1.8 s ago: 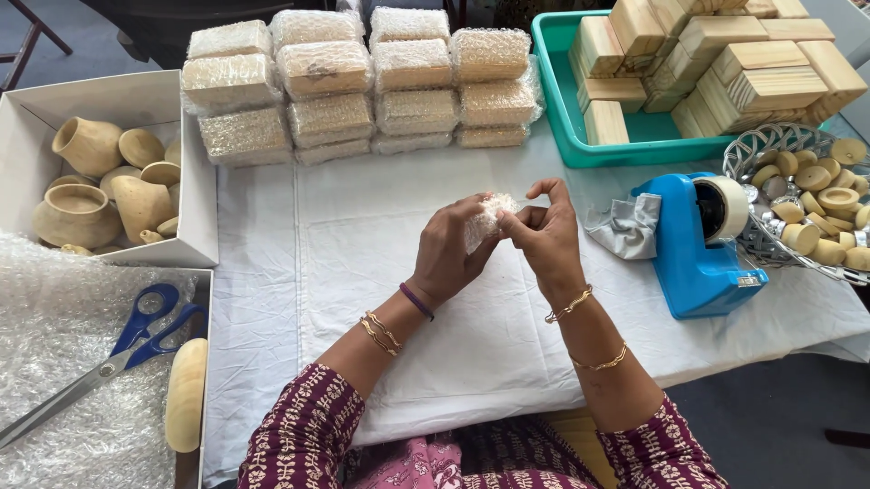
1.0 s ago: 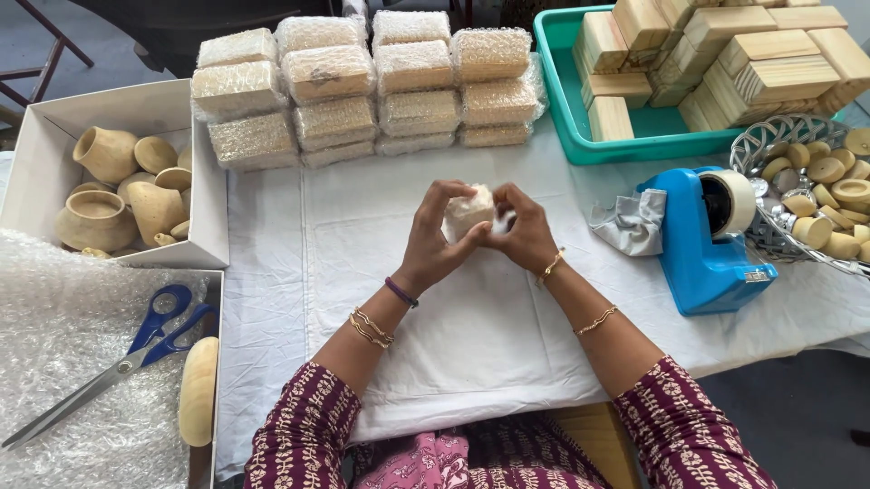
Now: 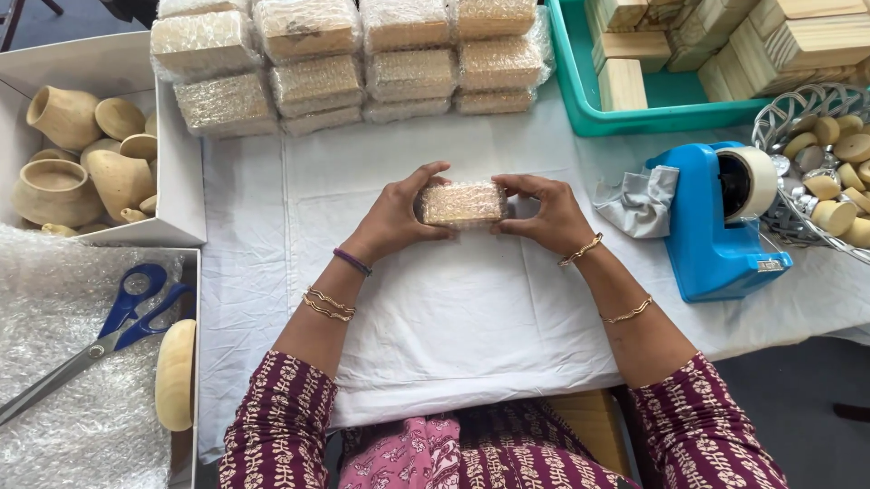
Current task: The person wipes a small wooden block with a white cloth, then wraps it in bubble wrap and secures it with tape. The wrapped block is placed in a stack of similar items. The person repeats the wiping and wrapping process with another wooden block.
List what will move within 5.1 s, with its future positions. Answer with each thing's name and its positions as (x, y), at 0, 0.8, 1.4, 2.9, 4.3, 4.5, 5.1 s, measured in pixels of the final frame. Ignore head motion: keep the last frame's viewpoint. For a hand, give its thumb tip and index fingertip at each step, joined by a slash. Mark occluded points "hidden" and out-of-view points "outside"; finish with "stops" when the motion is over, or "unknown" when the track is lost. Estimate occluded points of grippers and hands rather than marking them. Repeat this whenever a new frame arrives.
bubble-wrapped wooden block: (462, 204) (505, 42) (501, 55) (495, 47) stops
bare wooden block: (623, 87) (623, 87) (623, 87) (603, 65) (455, 206) (466, 197) (468, 194)
small white wiping cloth: (639, 204) (639, 204) (639, 204) (639, 204) (477, 210) (440, 198) (426, 202)
left hand: (455, 239)/(452, 165) (454, 202)/(436, 145) (454, 182)/(438, 140) (482, 220)/(482, 161) (459, 229)/(444, 192) (453, 222)/(439, 191) (450, 221)/(439, 187)
right hand: (497, 230)/(494, 178) (531, 69)/(542, 7) (530, 73)/(531, 21) (585, 112)/(600, 67) (465, 180)/(464, 171) (444, 202)/(440, 194) (439, 206)/(436, 206)

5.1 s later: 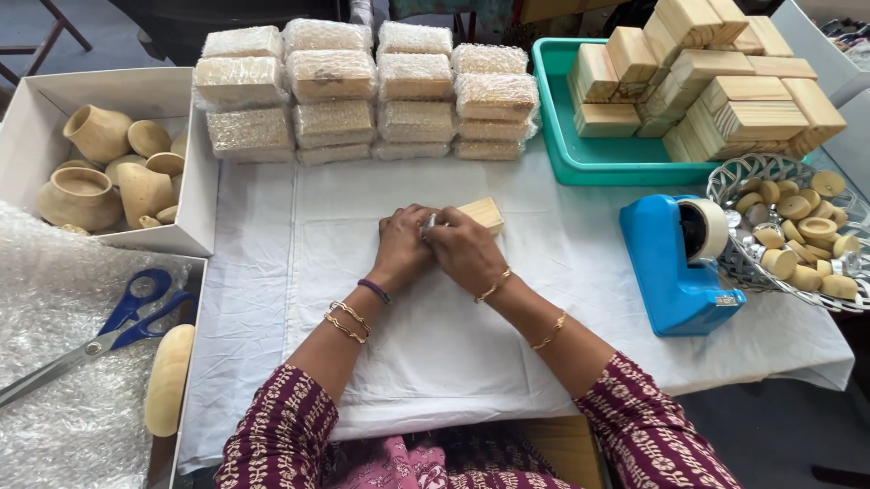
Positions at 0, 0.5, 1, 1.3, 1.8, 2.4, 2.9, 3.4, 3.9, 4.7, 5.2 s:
bare wooden block: (469, 221) (453, 217) (452, 216) (455, 216) (449, 218) (446, 226) (457, 233) (463, 227) (454, 230) (452, 222) (443, 223)
small white wiping cloth: (431, 227) (529, 236) (433, 215) (447, 206) (479, 195) (472, 201) (462, 200) (439, 223) (474, 204) (488, 203) (455, 203)
left hand: (450, 249)/(440, 218) (442, 240)/(439, 198) (437, 234)/(431, 221) (444, 239)/(433, 218) (451, 240)/(440, 214) (441, 247)/(438, 218) (455, 260)/(440, 223) (441, 246)/(432, 227) (457, 251)/(441, 218) (465, 242)/(445, 208) (454, 236)/(427, 176)
right hand: (441, 234)/(438, 234) (527, 259)/(525, 207) (437, 229)/(434, 220) (444, 222)/(435, 209) (469, 197)/(474, 200) (461, 205)/(468, 213) (466, 223)/(467, 192) (429, 252)/(433, 245) (459, 224)/(460, 211) (489, 195)/(491, 185) (456, 224)/(454, 202)

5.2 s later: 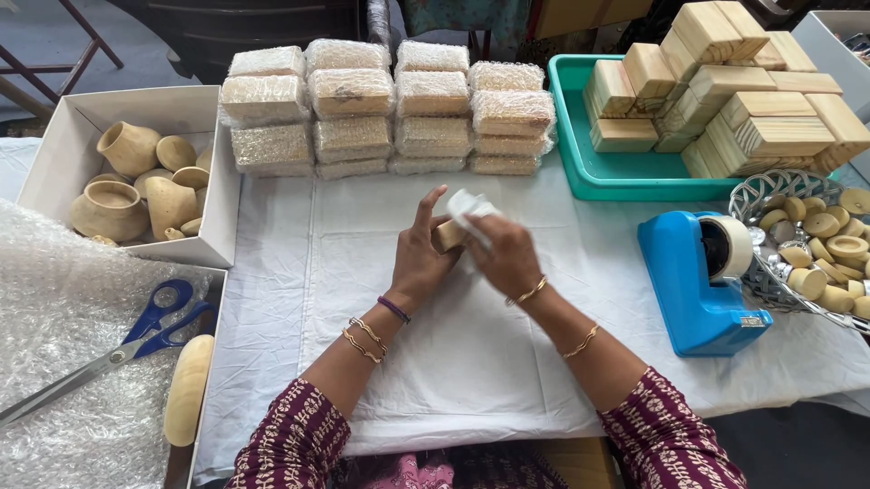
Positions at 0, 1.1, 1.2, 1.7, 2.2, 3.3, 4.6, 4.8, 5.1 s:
bare wooden block: (458, 231) (460, 230) (474, 225) (463, 235) (469, 245) (475, 243) (461, 236) (470, 228) (471, 228)
small white wiping cloth: (470, 211) (479, 208) (458, 223) (483, 204) (499, 216) (514, 217) (485, 212) (455, 229) (457, 227)
left hand: (469, 244)/(443, 184) (466, 246)/(447, 180) (457, 243)/(443, 184) (468, 251)/(443, 182) (468, 251)/(448, 193) (473, 269)/(453, 234) (464, 260)/(449, 247) (460, 259)/(452, 240) (457, 263)/(449, 249)
right hand: (471, 232)/(470, 210) (469, 225)/(472, 220) (453, 236)/(457, 231) (475, 215)/(478, 213) (501, 204)/(505, 199) (513, 208)/(517, 205) (474, 217)/(477, 206) (453, 245)/(453, 233) (455, 239)/(455, 227)

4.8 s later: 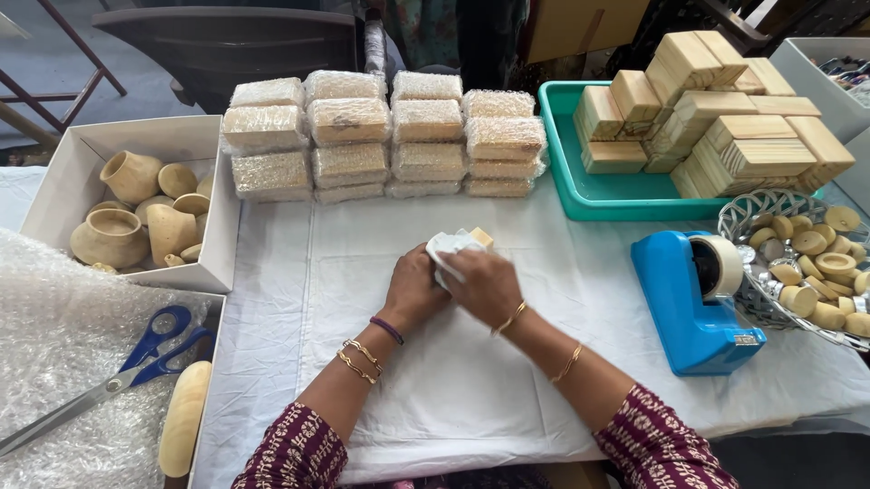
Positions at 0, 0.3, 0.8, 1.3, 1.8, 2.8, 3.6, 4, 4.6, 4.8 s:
bare wooden block: (466, 249) (467, 248) (456, 259) (453, 260) (458, 248) (454, 247) (450, 246) (405, 231) (426, 244) (463, 268)
small white wiping cloth: (451, 250) (454, 248) (476, 228) (461, 241) (457, 249) (455, 226) (470, 225) (464, 217) (435, 247) (485, 217)
left hand: (457, 279)/(449, 260) (454, 283)/(446, 269) (455, 284)/(448, 258) (458, 280)/(436, 246) (447, 278)/(437, 252) (426, 240)/(451, 238) (427, 234)/(453, 242) (385, 220)/(403, 217) (406, 231)/(427, 231) (450, 243)/(469, 255)
right hand: (450, 266)/(450, 254) (452, 260)/(452, 248) (472, 233)/(477, 233) (464, 253)/(468, 241) (450, 273)/(444, 262) (456, 266)/(442, 232) (464, 238)/(470, 213) (478, 232)/(474, 231) (434, 268)/(444, 268) (485, 227)/(491, 231)

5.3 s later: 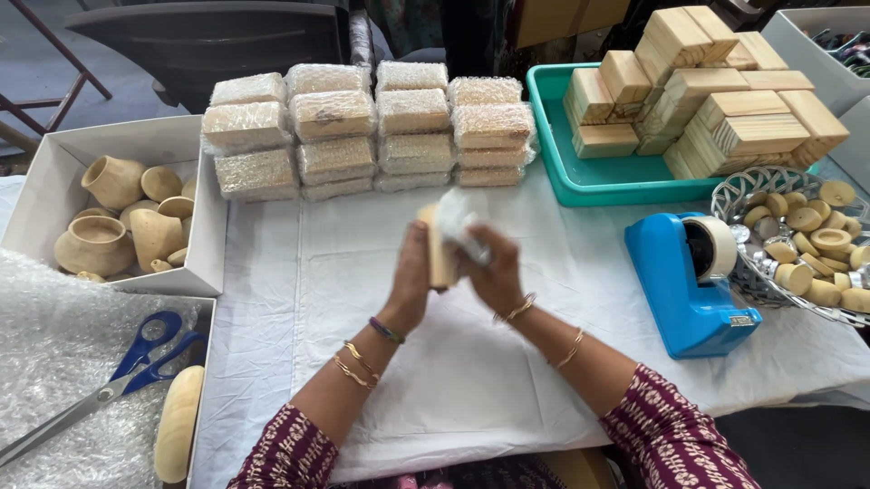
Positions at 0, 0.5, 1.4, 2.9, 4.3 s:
bare wooden block: (439, 246) (471, 259) (452, 240) (468, 264) (459, 256)
small white wiping cloth: (462, 221) (496, 222) (447, 254) (489, 208) (492, 224)
left hand: (424, 226)/(443, 234) (454, 234)/(473, 240) (429, 229)/(455, 234) (462, 241)/(481, 229) (477, 270)/(468, 231)
right hand: (462, 237)/(468, 230) (486, 216)/(492, 214) (431, 272)/(437, 265) (500, 191)/(504, 194) (486, 212)/(493, 210)

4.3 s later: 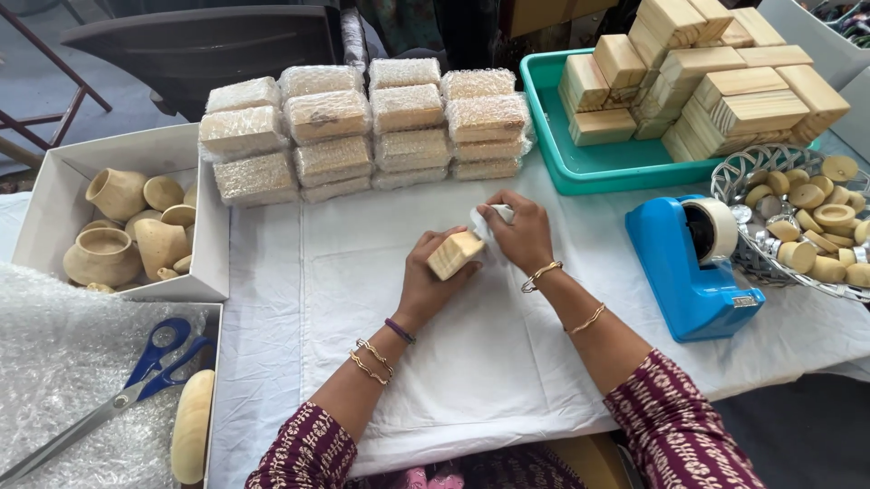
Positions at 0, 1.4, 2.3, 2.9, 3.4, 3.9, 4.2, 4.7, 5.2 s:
bare wooden block: (455, 254) (439, 247) (446, 244) (450, 242) (448, 240) (452, 236) (448, 242) (456, 236) (457, 238)
small white wiping cloth: (488, 220) (467, 223) (457, 217) (441, 240) (475, 212) (441, 236) (470, 215) (438, 240) (437, 248)
left hand: (474, 267)/(464, 228) (438, 261)/(435, 239) (453, 270)/(431, 234) (445, 266)/(433, 240) (455, 272)/(432, 241) (449, 268)/(428, 243) (454, 272)/(434, 244) (453, 271)/(431, 246) (440, 266)/(428, 247)
right hand: (481, 208)/(488, 206) (450, 231)/(450, 226) (455, 234)/(464, 219) (441, 257)/(440, 240) (470, 216)/(478, 209) (437, 260)/(434, 240) (466, 221)/(473, 215) (443, 253)/(438, 242) (433, 271)/(432, 264)

